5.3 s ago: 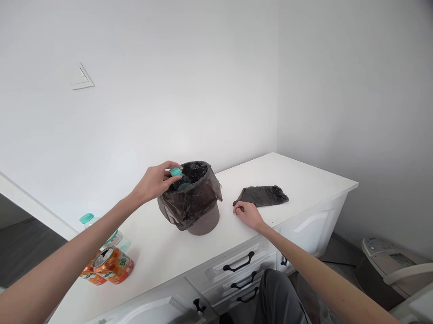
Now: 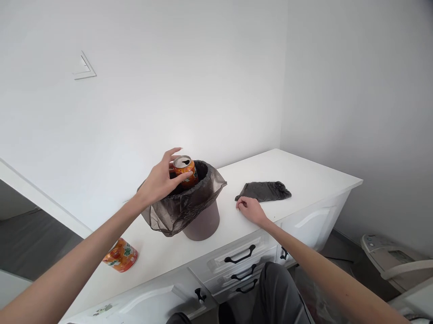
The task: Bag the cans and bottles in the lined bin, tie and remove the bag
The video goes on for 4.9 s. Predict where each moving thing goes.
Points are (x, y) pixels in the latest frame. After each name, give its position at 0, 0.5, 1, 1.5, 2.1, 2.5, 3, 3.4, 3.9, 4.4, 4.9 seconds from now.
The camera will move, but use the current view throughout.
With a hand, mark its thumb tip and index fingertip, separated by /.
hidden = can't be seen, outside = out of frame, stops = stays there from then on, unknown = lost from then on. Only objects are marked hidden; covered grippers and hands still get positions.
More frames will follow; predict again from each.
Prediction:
orange soda can: (186, 172) (196, 186) stops
orange soda can: (120, 256) (120, 256) (120, 256) (125, 257) (126, 256) (94, 217) (177, 178) (181, 185) stops
left hand: (192, 172)/(182, 150) (131, 184)/(121, 169) (123, 233)/(110, 218) (131, 244)/(126, 244) (128, 243)/(125, 242) (85, 214)/(82, 211) (188, 172)/(183, 168) unknown

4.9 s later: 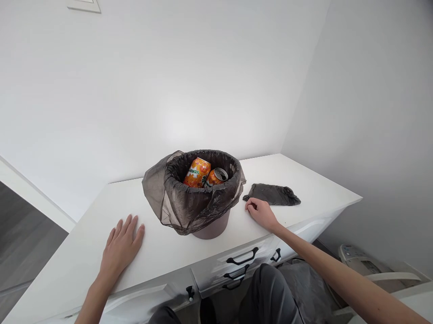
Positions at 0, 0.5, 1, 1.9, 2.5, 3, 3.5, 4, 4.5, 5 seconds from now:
translucent black bin liner bag: (194, 191) (194, 191) (194, 191) (194, 191) (194, 191) (194, 191) (194, 191) (190, 187) (192, 160) (202, 171)
left hand: (141, 228)/(136, 218) (140, 228)/(135, 218) (139, 228)/(135, 217) (139, 227)/(134, 217) (139, 225)/(134, 216) (139, 227)/(135, 217) (139, 226)/(137, 215) (134, 155)/(155, 165) (114, 136)/(101, 125) (128, 166)/(119, 157)
right hand: (251, 207)/(247, 211) (251, 206)/(247, 211) (250, 206)/(247, 210) (250, 204)/(246, 208) (249, 204)/(246, 208) (249, 205)/(246, 209) (243, 204)/(239, 205) unknown

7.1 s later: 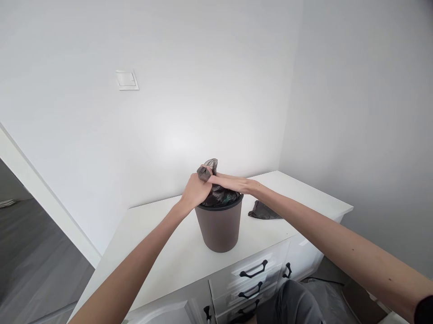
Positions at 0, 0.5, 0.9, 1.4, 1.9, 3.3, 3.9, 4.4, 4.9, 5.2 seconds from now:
translucent black bin liner bag: (218, 195) (216, 195) (219, 196) (220, 194) (219, 195) (211, 196) (215, 197) (216, 191) (250, 138) (265, 158)
left hand: (215, 173)/(213, 179) (207, 154)/(206, 168) (230, 174)/(223, 159) (217, 187)/(215, 176) (211, 188)/(211, 190) (202, 177)/(200, 180) (206, 162)/(204, 169) (187, 162)/(191, 161) (173, 218)/(175, 225) (177, 227)/(178, 233)
right hand: (204, 179)/(199, 177) (208, 191)/(202, 175) unknown

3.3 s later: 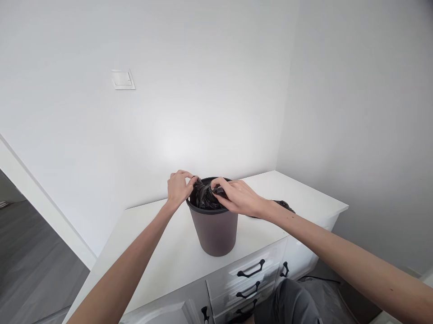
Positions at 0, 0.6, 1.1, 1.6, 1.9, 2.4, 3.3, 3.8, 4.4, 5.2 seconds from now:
translucent black bin liner bag: (208, 196) (211, 197) (213, 191) (246, 138) (261, 159) (257, 177) (246, 186) stops
left hand: (198, 177)/(197, 180) (202, 162)/(200, 169) (182, 162)/(187, 162) (169, 219)/(171, 226) (174, 228)/(175, 234) (179, 227)/(179, 237) stops
right hand: (217, 194)/(213, 189) (224, 196)/(219, 188) (212, 178)/(214, 182) (266, 108)/(260, 117) (276, 135)/(274, 138) (259, 171)/(259, 173) (242, 202)/(247, 193) (244, 221)/(244, 220) stops

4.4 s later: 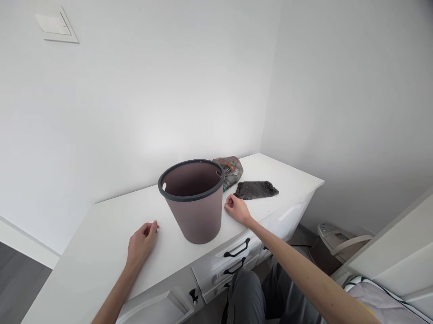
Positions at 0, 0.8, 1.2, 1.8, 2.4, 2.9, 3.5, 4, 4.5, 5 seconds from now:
left hand: (157, 222)/(157, 232) (158, 221)/(157, 231) (158, 218)/(157, 229) (156, 215)/(156, 222) stops
right hand: (228, 206)/(228, 205) (228, 206)/(228, 204) (228, 205)/(228, 204) (228, 205)/(228, 204) (233, 198)/(233, 193) (242, 199)/(246, 190) stops

